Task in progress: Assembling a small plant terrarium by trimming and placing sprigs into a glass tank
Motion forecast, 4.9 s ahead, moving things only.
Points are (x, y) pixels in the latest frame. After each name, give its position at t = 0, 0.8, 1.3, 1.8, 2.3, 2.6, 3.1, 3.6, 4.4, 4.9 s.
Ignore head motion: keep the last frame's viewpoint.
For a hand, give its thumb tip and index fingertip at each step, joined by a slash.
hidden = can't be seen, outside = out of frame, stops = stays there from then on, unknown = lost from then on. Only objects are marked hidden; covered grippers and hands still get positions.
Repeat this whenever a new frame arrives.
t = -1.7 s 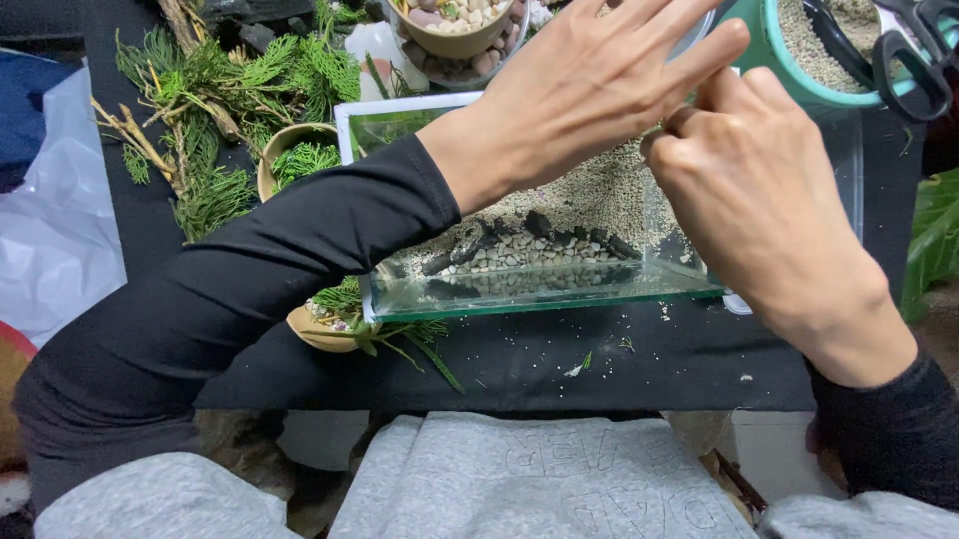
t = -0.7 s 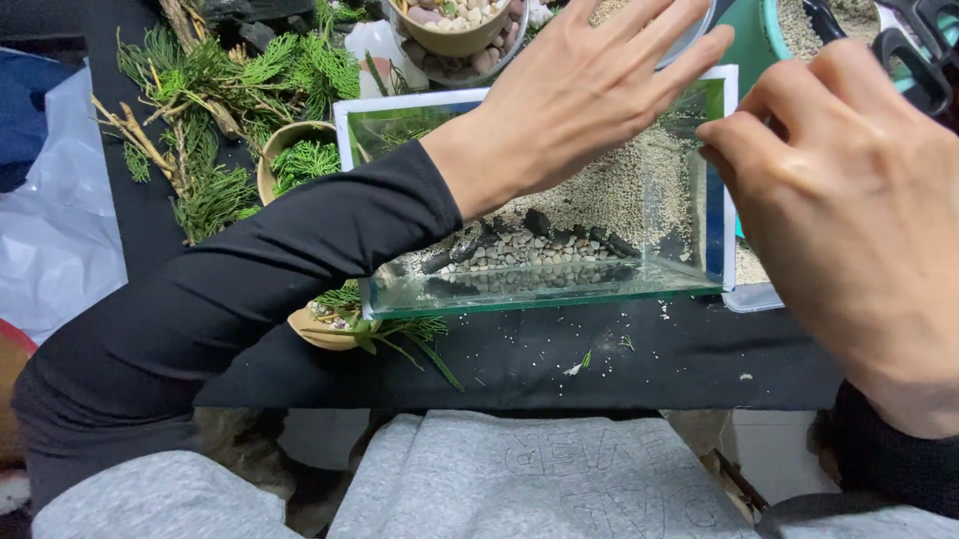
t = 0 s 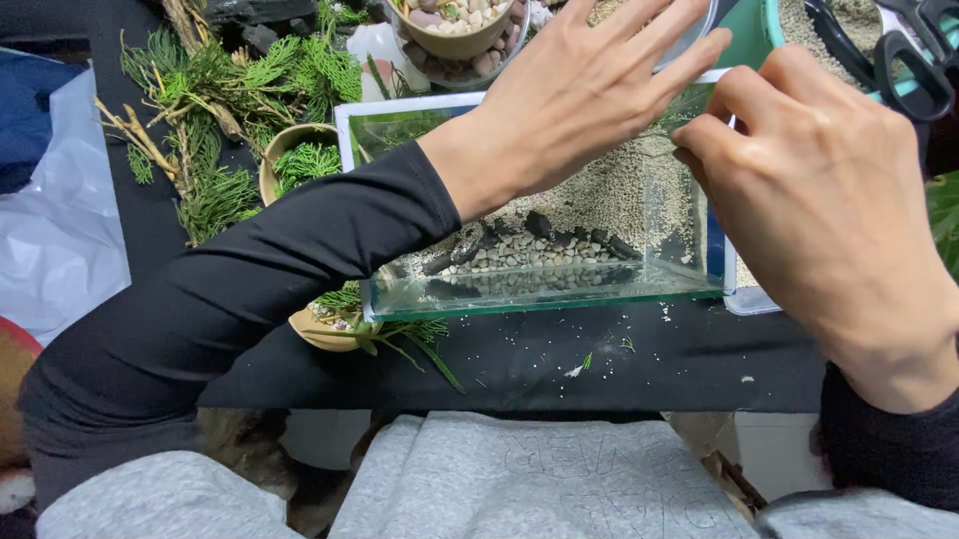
metal tweezers: (671, 138) (666, 143) (661, 142) hidden hidden hidden hidden hidden (686, 160) (719, 166)
small green conifer sprig: (674, 114) hidden hidden (665, 126) hidden hidden hidden hidden (621, 128) (621, 128)
left hand: (656, 75)/(720, 29) (662, 72)/(728, 29) (671, 68)/(727, 31) (671, 69)/(722, 30) (662, 70)/(722, 31) (653, 69)/(718, 32) (667, 66)/(717, 31) (661, 65)/(718, 28) (618, 75)/(707, 30) unknown
right hand: (725, 121)/(735, 172) (703, 119)/(720, 156) (691, 118)/(712, 154) (712, 147)/(720, 176) (724, 137)/(734, 161) (714, 170)/(713, 196) (686, 166)/(689, 180) (693, 168)/(698, 182) (722, 169)/(695, 168) (761, 176)/(747, 154)

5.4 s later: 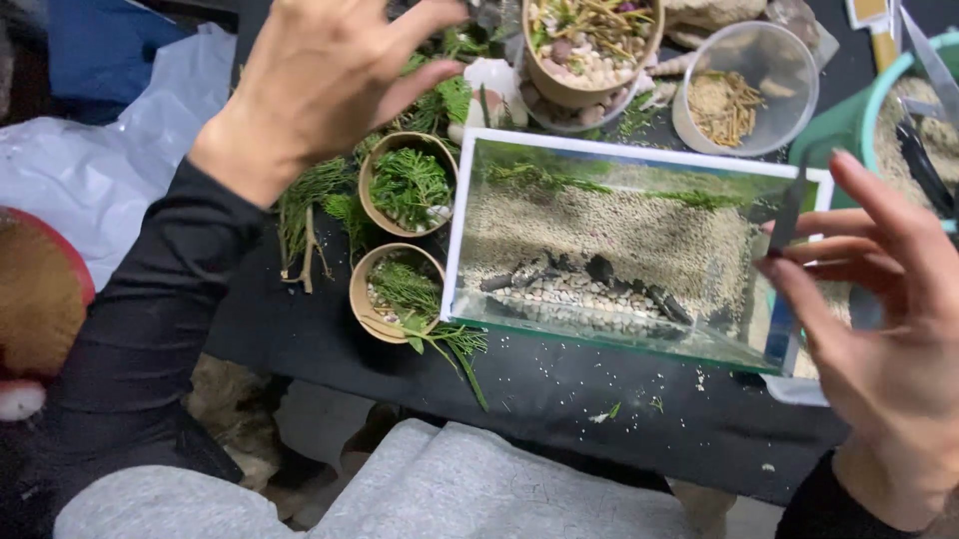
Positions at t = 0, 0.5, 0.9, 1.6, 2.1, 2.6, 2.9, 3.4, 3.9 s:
metal tweezers: (788, 213) (730, 237) (716, 242) (724, 236) (789, 85) (804, 44) (804, 65) (800, 56) (790, 49)
bushy green conifer sprig: hidden (328, 187) (329, 188) (329, 149) (458, 112) (686, 46) (684, 55) (681, 78) (678, 61)
left hand: (459, 55)/(442, 9) (320, 167)/(291, 150) (351, 223)/(328, 195) (307, 140)/(294, 136) unknown
right hand: (763, 267)/(839, 163) (678, 247)/(677, 248) (672, 250)/(671, 252) (678, 251)/(674, 251) (709, 140)/(704, 121) (689, 66)/(707, 105) (696, 80)/(709, 114) (714, 81)/(738, 105) (686, 56)/(705, 83)

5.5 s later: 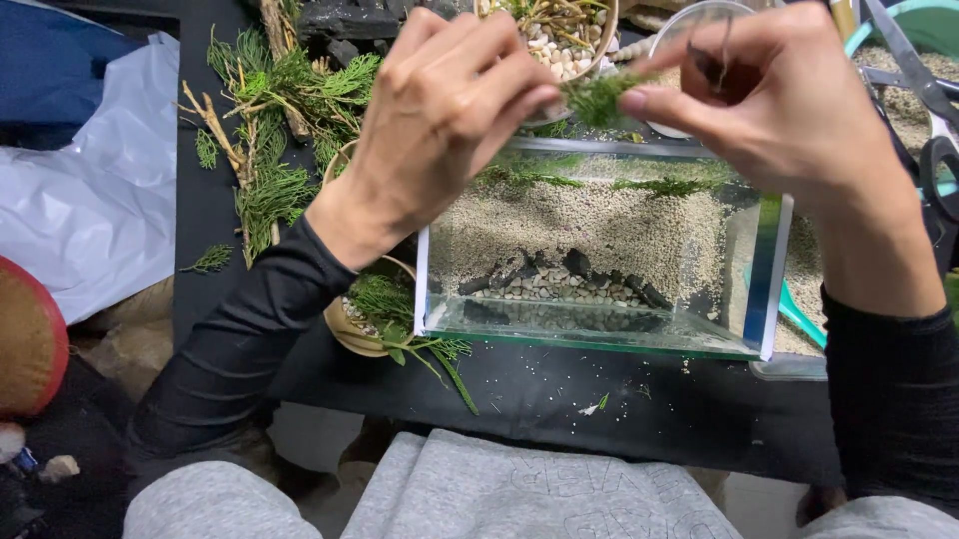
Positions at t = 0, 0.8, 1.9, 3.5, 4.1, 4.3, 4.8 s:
black-handled scissors: (937, 105) (937, 105) (937, 105) (907, 129) (800, 133) (807, 133) (809, 130)
bushy green conifer sprig: (599, 96) (584, 62) (592, 89) (620, 90) stops
left hand: (559, 90)/(533, 81) (539, 47)/(528, 53) (616, 47)/(612, 27) (610, 57)/(603, 58) (628, 34)/(617, 41) (631, 29)/(619, 39) (625, 48)/(615, 47)
right hand: (620, 100)/(649, 102) (606, 18)/(624, 17) (618, 70)/(623, 51) (893, 233)/(946, 111) (797, 229)/(790, 142) (798, 222)/(790, 141) (798, 217)/(792, 135)

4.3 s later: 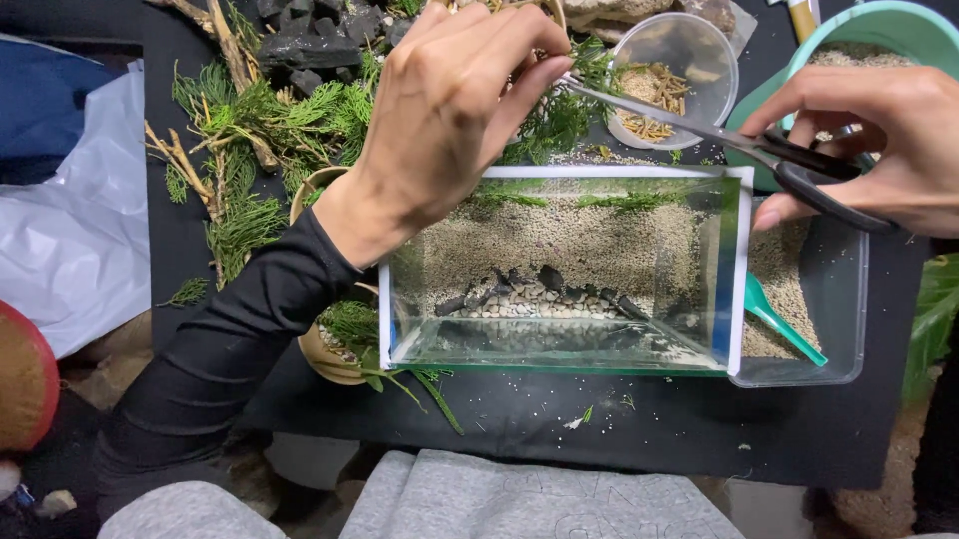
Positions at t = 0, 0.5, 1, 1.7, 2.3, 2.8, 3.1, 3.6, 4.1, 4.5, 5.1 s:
black-handled scissors: (749, 145) (751, 143) (766, 146) (738, 120) (738, 125) (737, 128) (746, 132) (794, 76) (645, 83) (644, 87) (832, 74)
bushy green conifer sprig: (560, 105) (562, 105) (567, 107) (565, 109) (562, 108) (561, 108) (561, 105) (577, 102) (581, 89) stops
left hand: (565, 53)/(554, 64) (564, 70)/(553, 70) (564, 78)/(553, 70) (565, 71)/(548, 69) (564, 69)/(549, 72) (569, 71)/(550, 75) (566, 66)/(545, 73) (575, 72)/(563, 72) (549, 85)/(540, 69) (544, 78)/(535, 71) (541, 72)/(531, 64)
right hand: (756, 229)/(744, 148) (756, 223)/(745, 142) (761, 219)/(760, 144) (749, 210)/(751, 116) (749, 208)/(747, 124) (755, 211)/(744, 127) (762, 208)/(752, 130) (704, 103)/(709, 59) (568, 130)/(597, 61) (571, 134)/(611, 58) (787, 173)/(800, 84)

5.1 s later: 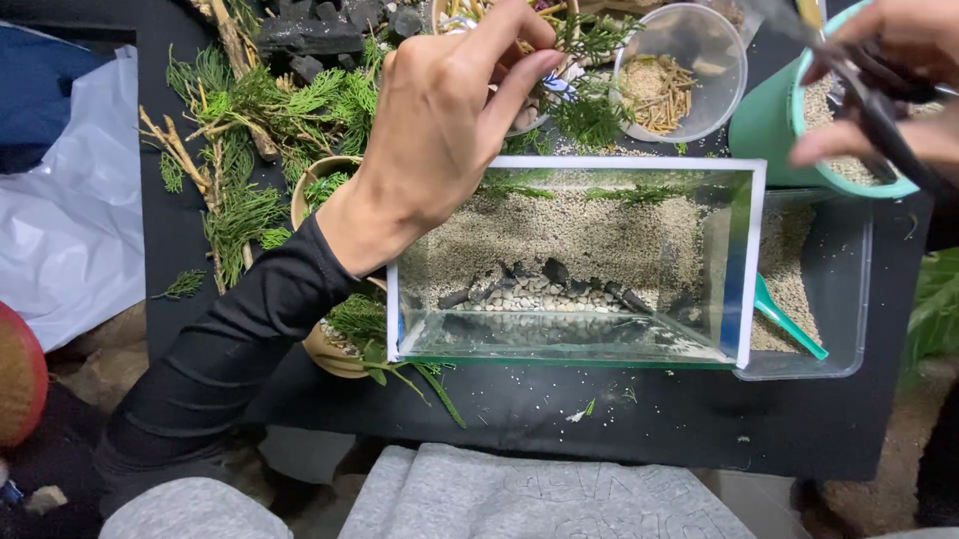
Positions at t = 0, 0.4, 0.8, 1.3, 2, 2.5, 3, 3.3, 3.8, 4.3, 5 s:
black-handled scissors: (842, 67) (768, 142) (765, 137) (754, 126) (772, 117) (763, 88) (747, 94) (785, 83) (796, 138) (782, 126) (803, 128)
bushy green conifer sprig: (592, 78) (591, 81) (595, 82) (605, 78) (604, 80) (604, 92) (597, 93) (598, 75) (604, 59) (601, 60) (595, 60)
left hand: (553, 60)/(545, 51) (555, 59)/(549, 56) (560, 62)/(556, 52) (566, 60)/(563, 49) (567, 59)/(562, 52) (573, 67)/(578, 56) (578, 73)/(573, 59) (562, 49)/(560, 43) (551, 37)/(551, 23) stops
right hand: (794, 167)/(809, 78) (767, 240)/(772, 167) (757, 227)/(768, 159) (745, 217)/(747, 155) (763, 209)/(764, 140) (768, 184)/(780, 87) (764, 158)/(761, 94) (786, 181)/(783, 86) (787, 220)/(759, 157) (768, 209)/(746, 154) (796, 211)/(761, 148)

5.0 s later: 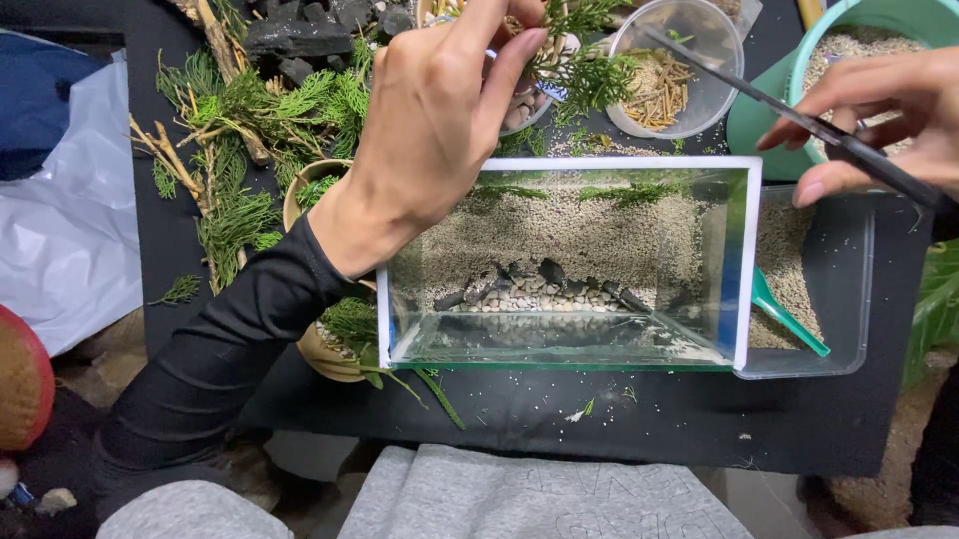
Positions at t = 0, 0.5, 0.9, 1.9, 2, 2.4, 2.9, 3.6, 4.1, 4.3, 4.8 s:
metal tweezers: (545, 87) (538, 79) (531, 71) (545, 89) (550, 75) (505, 57) (502, 56) (503, 56) (483, 43) (484, 43) (550, 89)
black-handled scissors: (802, 120) (813, 117) (832, 120) (956, 142) stops
bushy green conifer sprig: (584, 54) (576, 51) (573, 64) (592, 76) (595, 42) (612, 68) (616, 66) (607, 87) (613, 69) (616, 61) (616, 39)
left hand: (537, 37)/(538, 18) (526, 34)/(525, 22) (526, 43)/(525, 33) (537, 71)/(536, 59) (535, 68)/(537, 50) (547, 109)/(540, 95) (542, 106)/(539, 93) (543, 109)/(536, 98) (540, 98)/(530, 94) (543, 95)/(532, 94) (529, 83)/(522, 72)
right hand: (797, 204)/(760, 140) (810, 211)/(794, 131) unknown

